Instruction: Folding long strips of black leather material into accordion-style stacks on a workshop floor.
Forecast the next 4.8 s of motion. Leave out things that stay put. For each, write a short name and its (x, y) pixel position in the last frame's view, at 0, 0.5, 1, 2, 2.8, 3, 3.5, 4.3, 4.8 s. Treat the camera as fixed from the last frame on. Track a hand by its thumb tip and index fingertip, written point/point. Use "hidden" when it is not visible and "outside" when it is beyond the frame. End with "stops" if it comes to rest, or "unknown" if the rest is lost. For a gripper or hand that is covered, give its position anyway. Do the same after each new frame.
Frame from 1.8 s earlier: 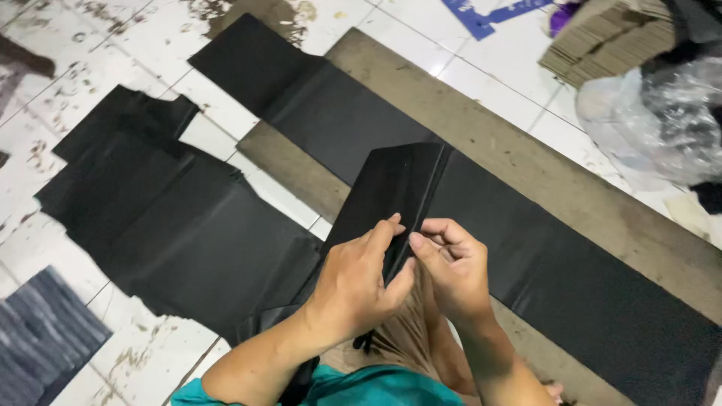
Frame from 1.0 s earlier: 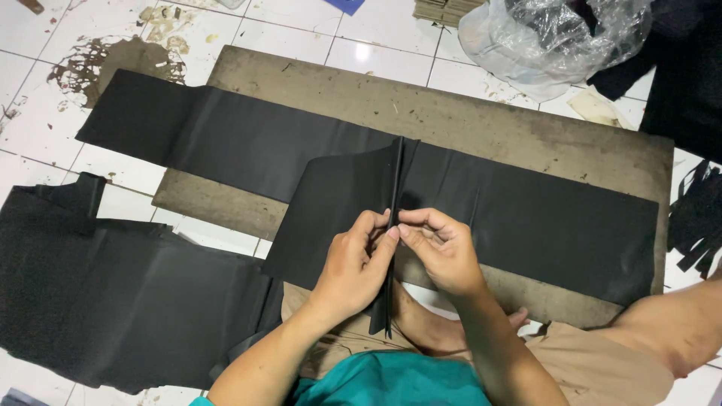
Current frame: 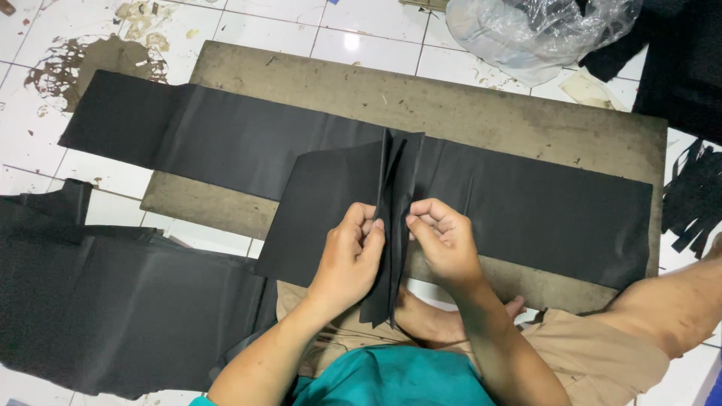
black leather strip: (355, 194) (364, 213) (392, 171) (439, 197) (445, 200) (449, 195) (442, 200) (450, 203) (435, 196)
left hand: (376, 223)/(384, 223) (293, 179)/(300, 170) (161, 103)/(158, 87) (292, 158)/(289, 154) (305, 166)/(298, 164) (308, 167)/(299, 161) (304, 170)/(294, 162) (305, 172)/(300, 164) (318, 181)/(304, 167)
right hand: (410, 219)/(405, 213) (464, 204)/(464, 208) (645, 230)/(645, 237) (653, 255)/(648, 255) (654, 257)/(655, 264) (656, 262)/(661, 262) (646, 269)/(651, 265) (659, 278)/(657, 269) (472, 205)/(472, 187)

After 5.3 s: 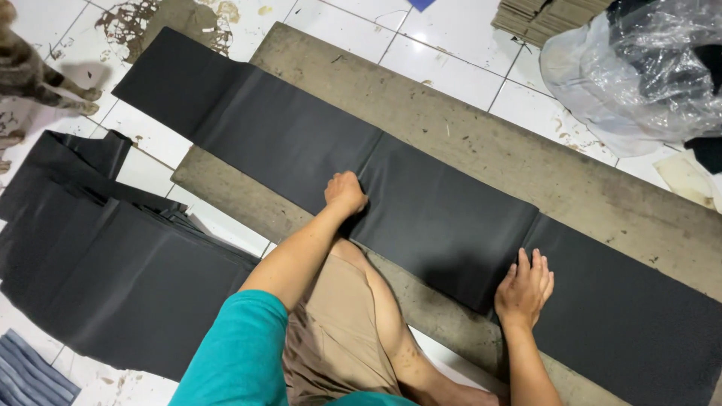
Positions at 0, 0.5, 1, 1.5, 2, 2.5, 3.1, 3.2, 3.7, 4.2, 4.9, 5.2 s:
black leather strip: (474, 242) (450, 225) (397, 192) (367, 179) (360, 181) (358, 181) (383, 191) (383, 191) (383, 191) (413, 205) (422, 203) (420, 200)
left hand: (362, 201)/(347, 185) (319, 164)/(318, 169) (241, 145)/(235, 150) (219, 137)/(207, 144) (204, 136)/(190, 133) (212, 125)/(177, 108) (357, 184)/(349, 148) (362, 187)/(353, 154) (366, 197)/(365, 166) (402, 227)/(409, 192) (415, 249)/(428, 214) (416, 250)/(428, 214)
right hand: (514, 265)/(521, 249) (514, 265)/(524, 248) (518, 264)/(528, 248) (520, 265)/(529, 252) (520, 265)/(531, 254) (520, 264)/(530, 251) (517, 267)/(530, 250) (518, 266)/(531, 251) (525, 272)/(546, 258) (690, 372)/(706, 381) (701, 397)/(713, 387) (698, 392)/(715, 388)

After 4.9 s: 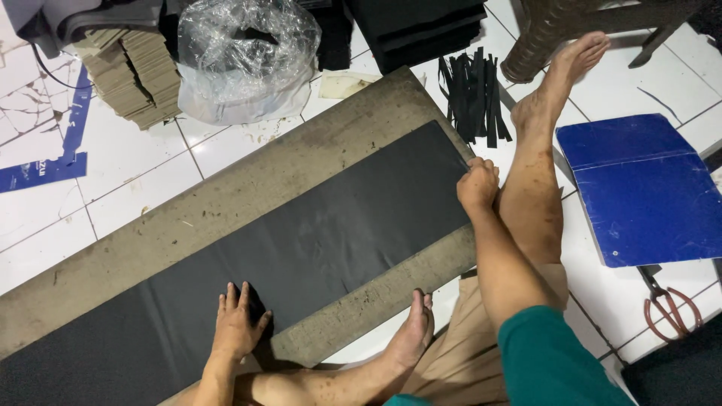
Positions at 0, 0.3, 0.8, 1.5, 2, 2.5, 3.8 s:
right hand: (473, 176)/(469, 165) (469, 176)/(470, 165) (455, 178)/(467, 165) (449, 185)/(469, 169) (445, 201)/(466, 181) (451, 195)/(468, 181) (450, 187)/(472, 169)

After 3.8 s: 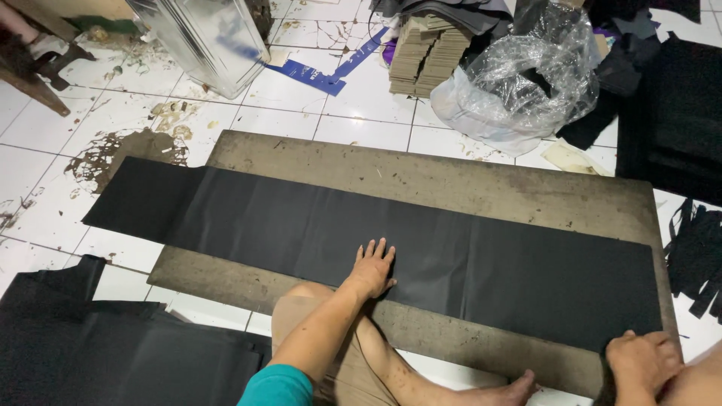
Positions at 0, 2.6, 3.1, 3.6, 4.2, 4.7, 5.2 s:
black leather strip: hidden (234, 394) (234, 394) (192, 347) (118, 317) (374, 211) (435, 263)
left hand: (390, 282)/(390, 248) (238, 381)/(214, 363) (235, 388)/(216, 359) (194, 372)/(188, 359) (68, 360)/(86, 290) (272, 178)/(282, 152) (382, 240)/(368, 214)

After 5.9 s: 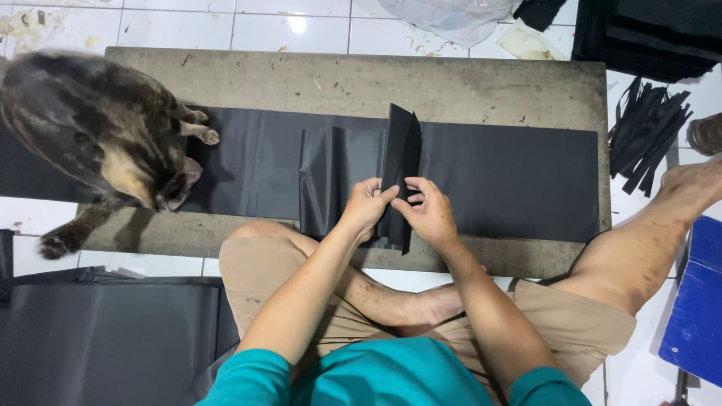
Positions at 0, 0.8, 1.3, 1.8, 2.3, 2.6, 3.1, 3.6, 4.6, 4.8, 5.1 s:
black leather strip: (367, 169) (403, 166) (414, 179) (419, 183) (420, 178) (418, 181) (417, 179) (406, 179) (401, 166) stops
tabby cat: (96, 122) (96, 122) (96, 122) (96, 122) (96, 122) (96, 122) (96, 122) (96, 122) (96, 122) (96, 122) (36, 116)
left hand: (391, 187)/(391, 187) (205, 152)/(203, 149) (241, 173)/(238, 172) (250, 180)/(247, 178) (252, 184)/(238, 180) (248, 184)/(239, 180) (252, 179)/(246, 176) (256, 185)/(243, 174) (176, 220)/(180, 210) (131, 205)/(137, 198) (103, 177)/(124, 175)
right hand: (395, 203)/(408, 183) (619, 202)/(608, 198) (604, 206)/(598, 203) (611, 207)/(607, 205) (618, 216)/(612, 210) (616, 223)/(605, 218) (615, 222)/(607, 219) (605, 224)/(601, 220) (458, 171)/(466, 158) stops

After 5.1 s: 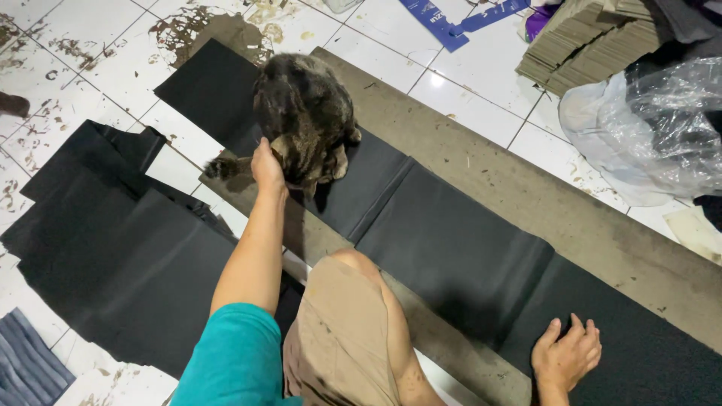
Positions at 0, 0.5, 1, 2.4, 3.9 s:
black leather strip: (513, 288) (513, 288) (513, 288) (476, 276) (463, 254)
tabby cat: (305, 113) (304, 113) (328, 107) (323, 94) (323, 94)
left hand: (262, 141)/(273, 145) (265, 128)/(272, 129) (279, 118)/(271, 115) (356, 195)/(337, 190) (312, 192)/(302, 200)

